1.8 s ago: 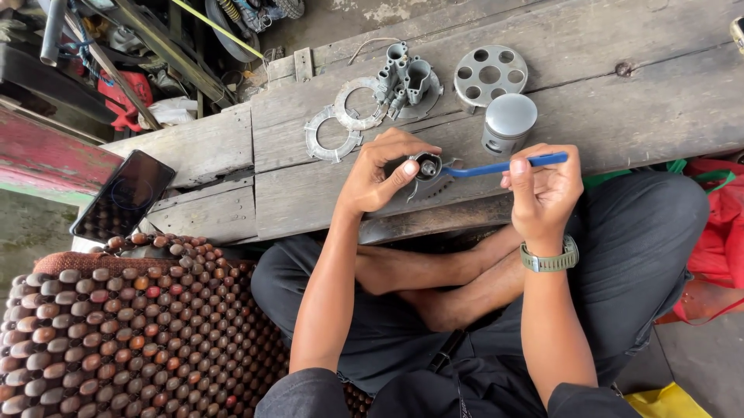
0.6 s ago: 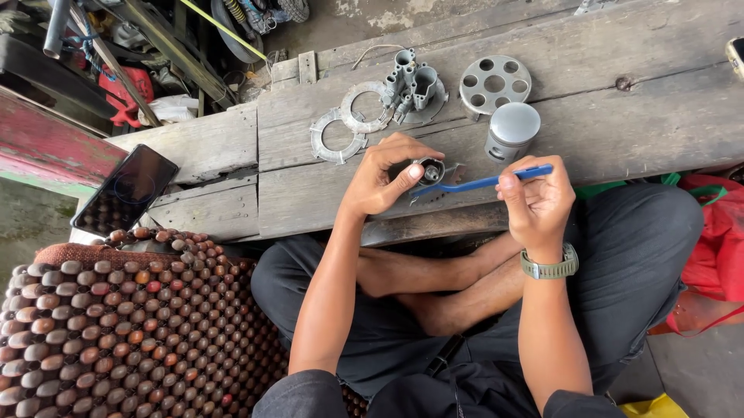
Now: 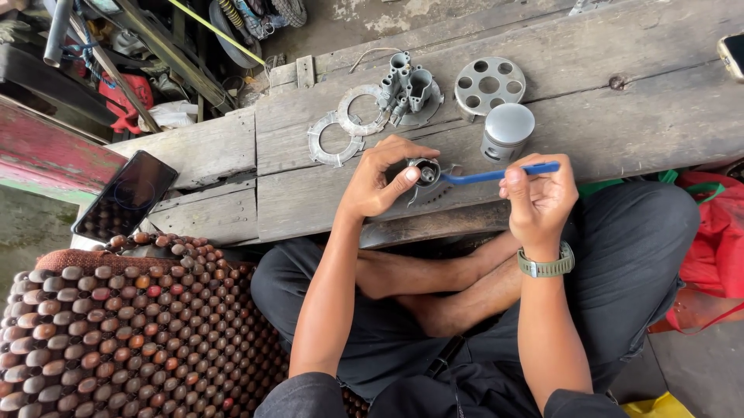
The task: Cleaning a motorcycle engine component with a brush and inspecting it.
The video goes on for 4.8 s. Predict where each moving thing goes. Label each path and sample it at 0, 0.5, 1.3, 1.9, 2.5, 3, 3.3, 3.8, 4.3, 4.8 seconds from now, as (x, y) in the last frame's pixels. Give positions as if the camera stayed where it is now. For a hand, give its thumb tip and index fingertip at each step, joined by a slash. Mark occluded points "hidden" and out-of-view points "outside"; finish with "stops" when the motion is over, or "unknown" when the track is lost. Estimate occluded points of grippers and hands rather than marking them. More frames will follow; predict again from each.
left hand: (417, 172)/(435, 156) (416, 171)/(434, 156) (418, 174)/(435, 157) (430, 194)/(437, 150) (431, 199)/(436, 153) (431, 198)/(435, 149) (421, 188)/(431, 149) (414, 183)/(431, 146) stops

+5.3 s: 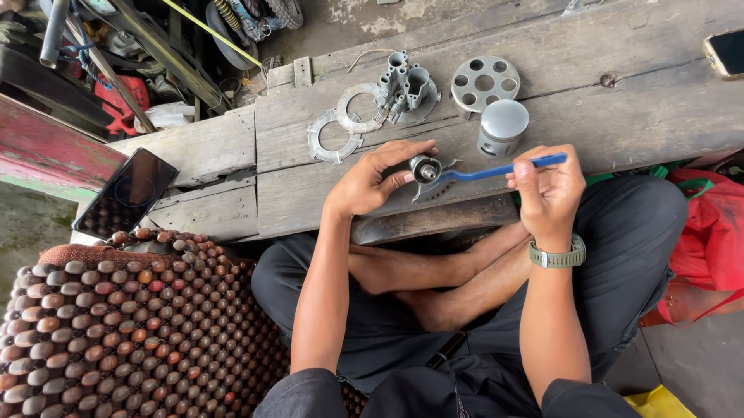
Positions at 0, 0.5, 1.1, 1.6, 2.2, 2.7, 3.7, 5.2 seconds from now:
blue toothbrush: (496, 171) (501, 169) (499, 172) (500, 170) (500, 172) (507, 168) (505, 173) (512, 166)
right hand: (520, 156)/(527, 164) (524, 157)/(530, 163) (524, 157)/(531, 163) (525, 156)/(530, 164) (527, 156)/(534, 163) (532, 155)/(538, 163) (530, 160)/(539, 168) (538, 154)/(545, 163)

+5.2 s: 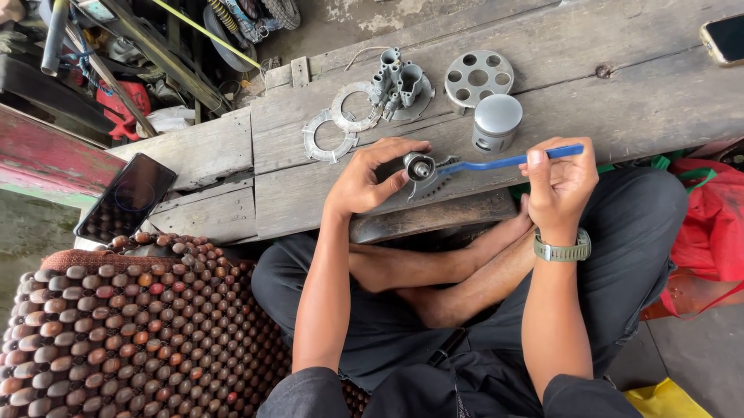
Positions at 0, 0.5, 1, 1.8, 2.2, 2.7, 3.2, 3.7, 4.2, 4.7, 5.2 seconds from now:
blue toothbrush: (508, 161) (501, 167) (501, 167) (516, 159) (505, 164) (515, 160) (499, 167) (509, 178) (525, 171) (514, 185) (496, 183)
right hand: (533, 149)/(541, 158) (525, 152)/(535, 160) (528, 151)/(537, 159) (540, 146)/(546, 155) (533, 148)/(541, 157) (542, 146)/(545, 157) (521, 151)/(536, 162) (523, 170)/(560, 193) (546, 167)/(590, 146) (533, 186)/(504, 167) (501, 174)/(479, 169)

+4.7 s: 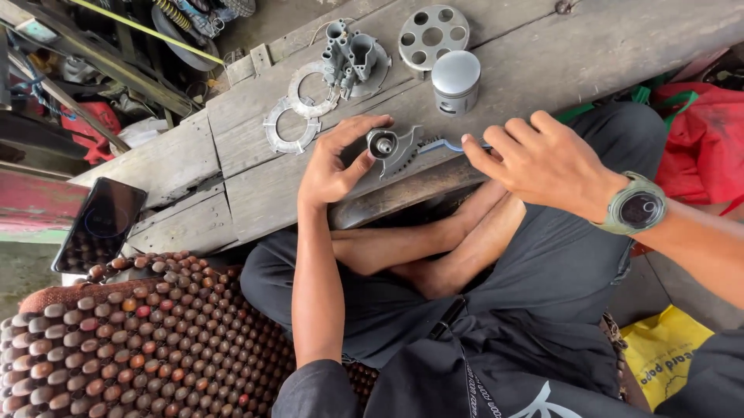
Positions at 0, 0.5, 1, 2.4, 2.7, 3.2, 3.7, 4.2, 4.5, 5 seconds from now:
blue toothbrush: (482, 145) (463, 147) (441, 140) (460, 134) (461, 132) (447, 150) (455, 139) (444, 153) (449, 148) (453, 143)
right hand: (502, 143)/(468, 128) (467, 137)/(443, 136) (434, 146)/(416, 143) (444, 142)/(419, 134) (444, 140)/(424, 135) (436, 153)/(412, 150) (434, 146)/(415, 144) (429, 153)/(408, 152) (428, 149)/(411, 149) (430, 145)/(411, 145)

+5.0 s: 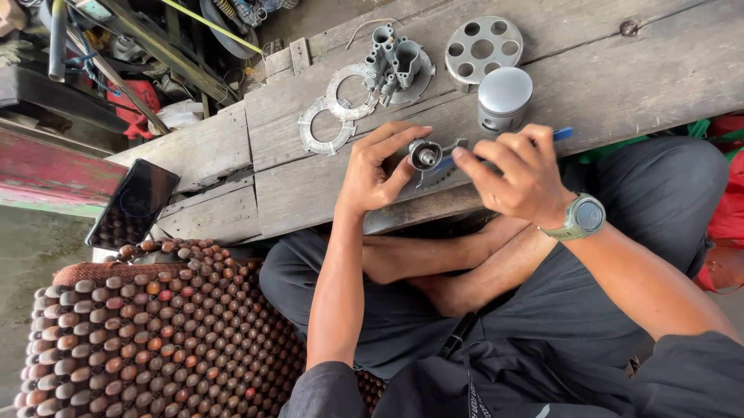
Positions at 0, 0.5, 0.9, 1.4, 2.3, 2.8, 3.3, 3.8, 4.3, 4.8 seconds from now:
blue toothbrush: (498, 154) (493, 159) (485, 165) (500, 150) (494, 158) (501, 149) (497, 155) (501, 151) (504, 150) (496, 158)
metal shaft with toothed sector gear: (429, 159) (428, 159) (429, 159) (427, 159) (431, 151) stops
left hand: (417, 155)/(430, 127) (416, 155)/(431, 128) (417, 158)/(430, 127) (417, 160)/(429, 130) (427, 162)/(426, 136) (422, 157)/(426, 134) (417, 160)/(425, 129) (416, 155)/(414, 142) (422, 152)/(418, 135) (425, 153)/(422, 134)
right hand: (472, 154)/(453, 153) (474, 157)/(452, 155) (469, 163)/(448, 162) (478, 153)/(456, 149) (481, 156)/(453, 154) (484, 151)/(461, 147) (484, 157)/(460, 153) (490, 153)/(463, 151) (489, 153)/(463, 149) (479, 160)/(459, 158)

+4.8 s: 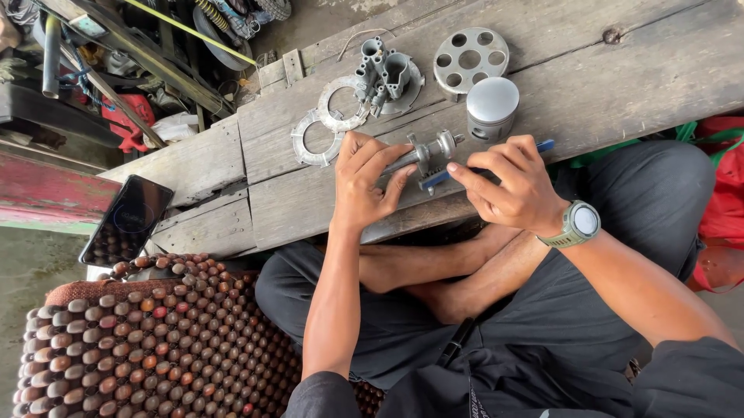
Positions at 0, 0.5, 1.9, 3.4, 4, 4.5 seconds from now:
blue toothbrush: (486, 166) (487, 168) (489, 164) (494, 159) (495, 154) (499, 150)
metal shaft with toothed sector gear: (421, 156) (422, 154) (420, 159) (424, 159) (425, 167) (429, 168)
left hand: (416, 163)/(412, 145) (415, 162)/(413, 143) (418, 162)/(409, 149) (422, 165)/(430, 149) stops
right hand: (469, 169)/(450, 167) (466, 170)/(454, 169) (470, 164)/(455, 169) (478, 158)/(457, 162) (479, 155)/(455, 157) (479, 153)/(460, 154)

